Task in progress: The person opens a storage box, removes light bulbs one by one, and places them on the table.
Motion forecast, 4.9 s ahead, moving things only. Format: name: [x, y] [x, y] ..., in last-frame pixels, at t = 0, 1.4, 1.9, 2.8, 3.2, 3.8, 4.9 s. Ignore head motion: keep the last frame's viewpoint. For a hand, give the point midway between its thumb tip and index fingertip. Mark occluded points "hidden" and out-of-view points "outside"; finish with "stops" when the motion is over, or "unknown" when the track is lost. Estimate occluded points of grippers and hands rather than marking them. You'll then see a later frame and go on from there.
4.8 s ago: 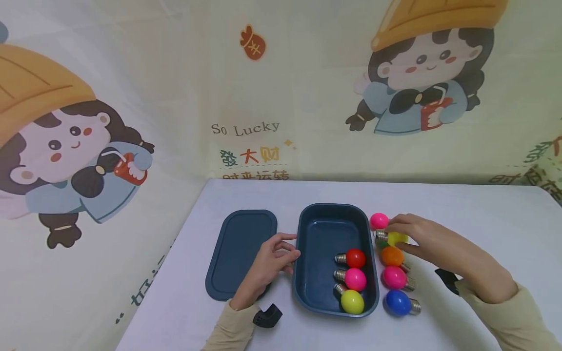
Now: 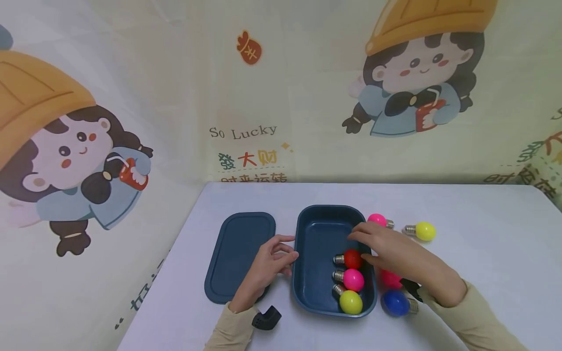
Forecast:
red light bulb: [350, 259] [344, 256] [342, 254] [346, 253] [356, 249] [376, 242] [424, 249]
right hand: [359, 254] [346, 260] [344, 257] [350, 258] [361, 256] [381, 251] [429, 262]

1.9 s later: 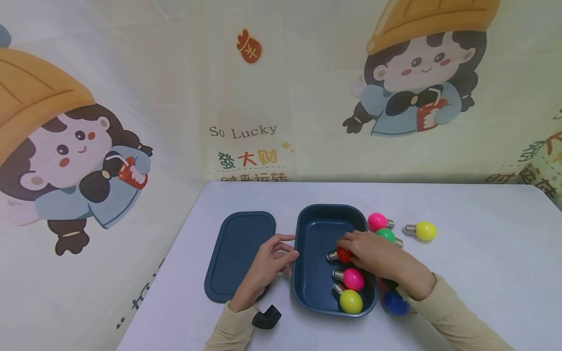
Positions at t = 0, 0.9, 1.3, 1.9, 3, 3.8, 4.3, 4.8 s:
red light bulb: [342, 254] [347, 254] [357, 249] [377, 243] [424, 249] [433, 250] [433, 251] [435, 264]
right hand: [345, 257] [351, 259] [362, 257] [382, 252] [430, 262] [439, 261] [438, 262] [419, 254]

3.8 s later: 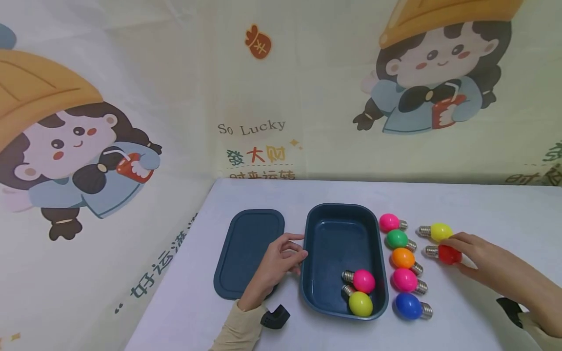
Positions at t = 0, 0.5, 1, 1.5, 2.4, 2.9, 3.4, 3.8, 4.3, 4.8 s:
red light bulb: [446, 253] [446, 254] [447, 268] stops
pink light bulb: [361, 281] [361, 281] [361, 281] [361, 281] [361, 281] [357, 286] [351, 279] [348, 279] [354, 270] [370, 264]
right hand: [452, 266] [451, 266] [431, 257] [417, 258] [366, 279] [357, 286] [350, 286] [348, 289] [356, 281] [376, 278]

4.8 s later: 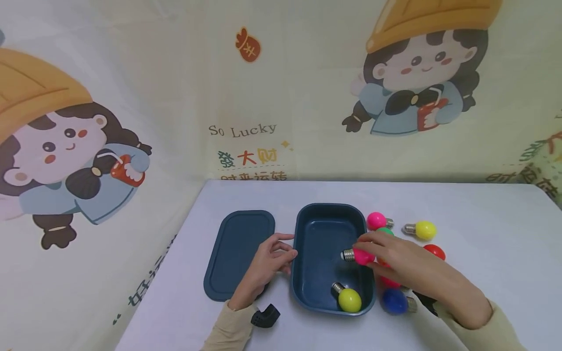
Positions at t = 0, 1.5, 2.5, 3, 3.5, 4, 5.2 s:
pink light bulb: [360, 255] [416, 259] [432, 270] stops
right hand: [365, 266] [417, 275] [435, 283] [437, 282] [433, 279] [414, 274] [359, 283]

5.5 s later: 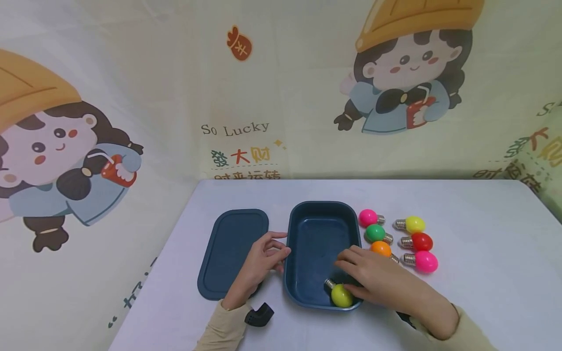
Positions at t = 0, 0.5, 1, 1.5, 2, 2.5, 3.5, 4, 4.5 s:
yellow light bulb: [340, 294] [337, 294] [333, 290] [331, 284] [334, 278] [350, 271] [386, 269] [404, 272] [418, 277]
right hand: [342, 283] [335, 293] [332, 295] [328, 294] [330, 286] [345, 280] [381, 280] [400, 285] [414, 289]

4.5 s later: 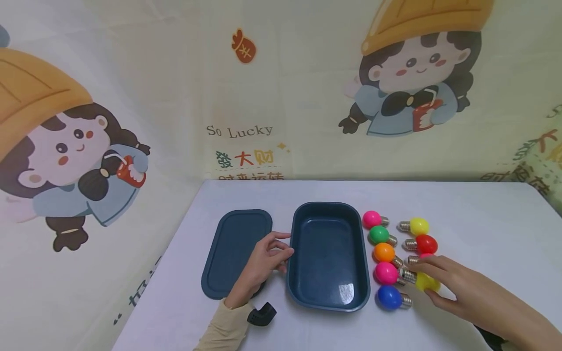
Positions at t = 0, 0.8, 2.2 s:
yellow light bulb: [423, 281] [433, 288] [435, 287]
right hand: [419, 293] [430, 301] [426, 301]

